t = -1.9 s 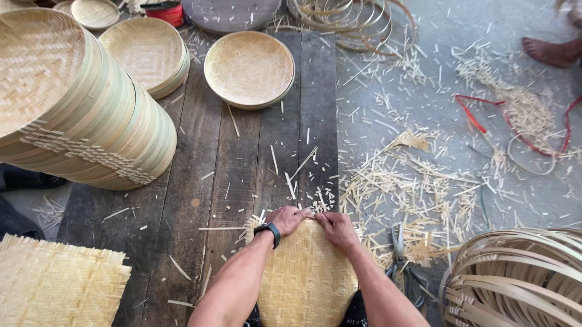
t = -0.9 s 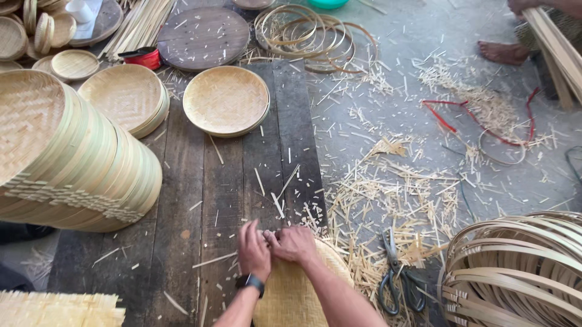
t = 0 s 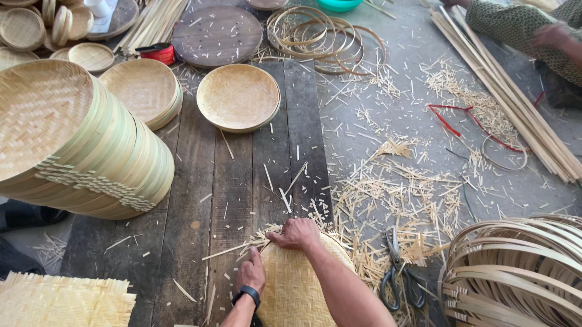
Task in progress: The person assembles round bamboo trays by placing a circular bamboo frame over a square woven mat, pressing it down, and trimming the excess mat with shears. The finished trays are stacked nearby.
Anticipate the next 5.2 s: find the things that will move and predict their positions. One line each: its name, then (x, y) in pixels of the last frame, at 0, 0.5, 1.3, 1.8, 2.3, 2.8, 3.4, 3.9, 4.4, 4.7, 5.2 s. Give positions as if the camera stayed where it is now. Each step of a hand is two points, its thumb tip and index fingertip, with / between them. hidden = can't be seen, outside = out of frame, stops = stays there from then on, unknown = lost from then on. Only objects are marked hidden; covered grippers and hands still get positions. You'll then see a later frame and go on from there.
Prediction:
round woven bamboo tray: (300, 286) (305, 282) (305, 282) (305, 284) (299, 295) (296, 302) (299, 293) (297, 292) (295, 295) (293, 299) (289, 301)
round wooden mold: hidden hidden hidden (305, 284) (299, 295) (297, 303) (299, 293) (297, 292) (295, 295) (293, 299) (289, 300)
metal shears with dark handles: (397, 269) (397, 269) (397, 269) (397, 269) (397, 269) (391, 274) (376, 289) (360, 283) (352, 269) (358, 278) (355, 277)
left hand: (253, 244)/(257, 267) (261, 254)/(243, 246) (240, 258)/(249, 266) (238, 263)/(254, 260) (289, 308)/(269, 278) (312, 298)/(278, 278) (336, 305)/(309, 263) (326, 318)/(315, 269) outside/(322, 281) outside/(325, 296) (321, 315)/(293, 277)
right hand: (263, 235)/(285, 238) (380, 267)/(385, 259) (361, 249)/(347, 252) (368, 261)/(356, 258) (307, 286)/(304, 253) (390, 294)/(407, 280) (375, 301)/(390, 293) (363, 288)/(377, 283) (360, 281)/(375, 273) (371, 286)/(379, 281) (366, 286)/(375, 278)

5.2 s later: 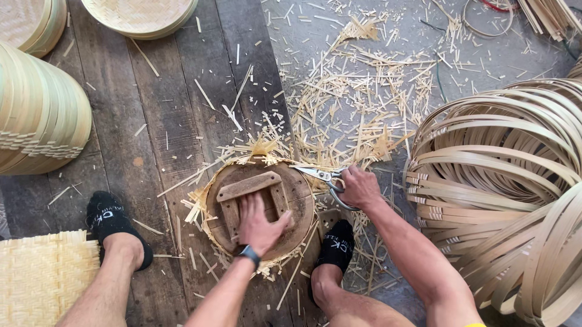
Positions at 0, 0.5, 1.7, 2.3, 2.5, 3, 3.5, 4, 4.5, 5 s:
metal shears with dark handles: (326, 177) (326, 178) (294, 170) (307, 174) (316, 177) (316, 179) (318, 177) (320, 177) (322, 177) (332, 172)
left hand: (291, 217)/(260, 189) (291, 234)/(271, 193) (261, 260)/(275, 216) (285, 221)/(262, 183) (283, 229)/(271, 186) (277, 242)/(284, 198) (292, 210)/(251, 191) (294, 225)/(267, 192) (286, 244)/(275, 201) (269, 257)/(274, 212)
right hand: (335, 184)/(345, 175) (333, 182)/(341, 174) (319, 175)/(322, 170) (320, 178)/(325, 174) (321, 180)/(333, 171) (321, 184)/(333, 173) (324, 186)/(336, 171) (328, 181)/(338, 174) (328, 178)/(337, 170) (333, 179)/(345, 174)

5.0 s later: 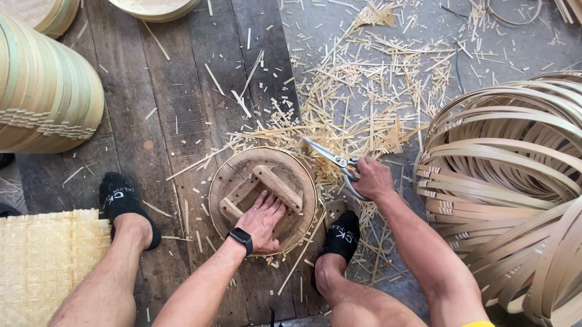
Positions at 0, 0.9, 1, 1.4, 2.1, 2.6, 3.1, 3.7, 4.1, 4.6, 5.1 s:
round woven bamboo tray: (263, 202) (270, 206) (269, 207) (270, 210) (266, 206) (266, 203) (269, 184) (255, 177) (288, 173) (211, 160) (262, 186)
round wooden mold: (263, 202) (267, 209) (267, 209) (269, 214) (265, 208) (266, 204) (269, 186) (260, 178) (312, 186) (296, 189) (286, 186)
metal shears with dark handles: (341, 163) (366, 155) stops
left hand: (275, 246)/(281, 201) (272, 164)/(271, 163) (277, 156)/(274, 155) (292, 165)/(287, 160) (232, 171)/(227, 170) (224, 221)/(224, 226) (247, 228)/(246, 231) (229, 205)/(219, 208) (259, 210)/(245, 180) (123, 156)/(138, 150) (191, 151)/(199, 147)
right hand: (342, 171)/(355, 166) (335, 176)/(344, 158) (314, 179)/(318, 172) (307, 191)/(314, 194) (312, 207)/(318, 201) (314, 202)/(319, 197) (318, 197)/(321, 197) (301, 181)/(303, 169) (348, 169)/(315, 171) (330, 184)/(306, 182) (335, 213)/(331, 217)

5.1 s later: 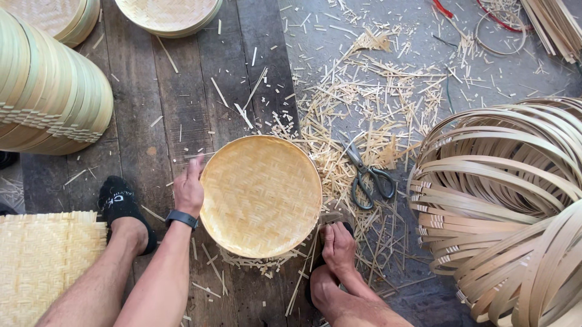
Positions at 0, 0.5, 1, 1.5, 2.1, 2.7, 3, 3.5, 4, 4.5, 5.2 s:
round woven bamboo tray: (260, 196) (260, 196) (123, 37) outside outside stops
round wooden mold: (283, 196) (273, 192) (263, 188) (263, 188) (263, 188) (263, 188) (263, 188) (263, 188) hidden hidden hidden
square woven bamboo mat: (45, 268) (45, 268) (45, 268) (45, 268) (45, 268) (13, 272) outside (153, 166) (270, 189) stops
left hand: (193, 160)/(201, 156) (320, 226)/(310, 200) (111, 128)/(120, 120) outside outside (101, 270)/(59, 264) (46, 265)/(43, 269) (175, 239)/(177, 223) (225, 196)/(209, 195) (227, 197)/(218, 204) (228, 198)/(219, 195)
right hand: (330, 226)/(326, 230) (331, 223)/(331, 230) (333, 215)/(330, 221) (334, 213)/(332, 218) (332, 210)/(330, 216) (331, 206)/(330, 212) (333, 206)/(331, 211) (339, 200)/(331, 205) (328, 195)/(329, 191) (277, 216)/(274, 188) (280, 220)/(275, 192)

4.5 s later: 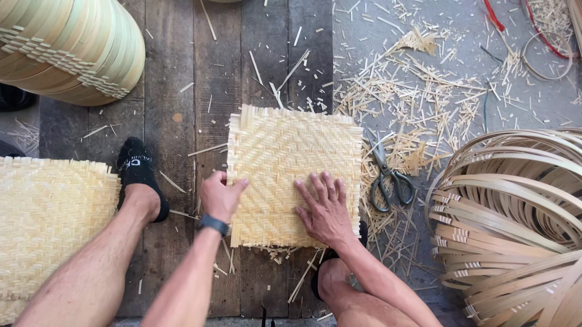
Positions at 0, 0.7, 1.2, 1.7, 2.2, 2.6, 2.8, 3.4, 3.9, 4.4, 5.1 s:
square woven bamboo mat: (295, 177) (294, 180) (280, 188) (283, 194) (280, 191) (299, 193) stops
thin bamboo hoop: hidden hidden hidden hidden hidden outside outside (345, 165) (329, 199) (309, 162) (302, 183)
left hand: (248, 181)/(238, 186) (247, 182)/(238, 177) (240, 185)/(211, 168) (234, 176)/(188, 159) (223, 177)/(180, 161) (230, 154)/(197, 135) (284, 162)/(285, 139) (218, 140)/(243, 153) (219, 146)/(232, 167) (331, 231)/(331, 212) (209, 127)/(212, 151)
right hand: (296, 208)/(298, 179) (298, 212)/(299, 184) (544, 315)/(578, 316) outside outside outside outside (500, 117)/(459, 145) (452, 125)/(448, 162) (398, 158)/(373, 146) (409, 156)/(391, 174)

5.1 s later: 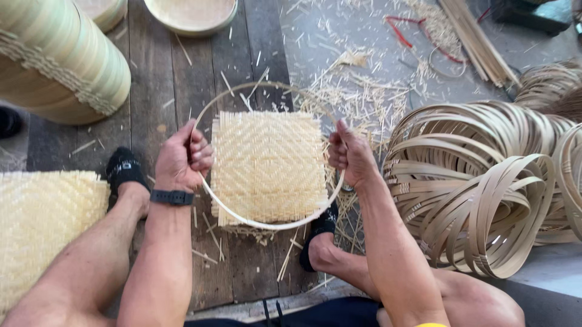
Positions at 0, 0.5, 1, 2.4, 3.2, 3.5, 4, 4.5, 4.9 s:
thin bamboo hoop: (269, 155) (267, 163) (266, 170) (266, 174) (271, 174) (270, 174) (268, 176) (268, 183) (267, 185)
left hand: (190, 119)/(194, 137) (219, 153)/(213, 151) (221, 170)/(214, 165) (226, 170)/(217, 160) (265, 125)/(263, 126) (265, 126)/(262, 126) (264, 128)/(264, 128) (265, 130)/(256, 138) (268, 133)/(261, 145)
right hand: (344, 122)/(335, 139) (318, 157)/(321, 150) (315, 168)/(317, 163) (305, 175)/(312, 157) (254, 227)/(252, 192) (251, 225)/(251, 196) (269, 162)/(268, 145) (276, 137)/(275, 135) (279, 138)/(279, 141)

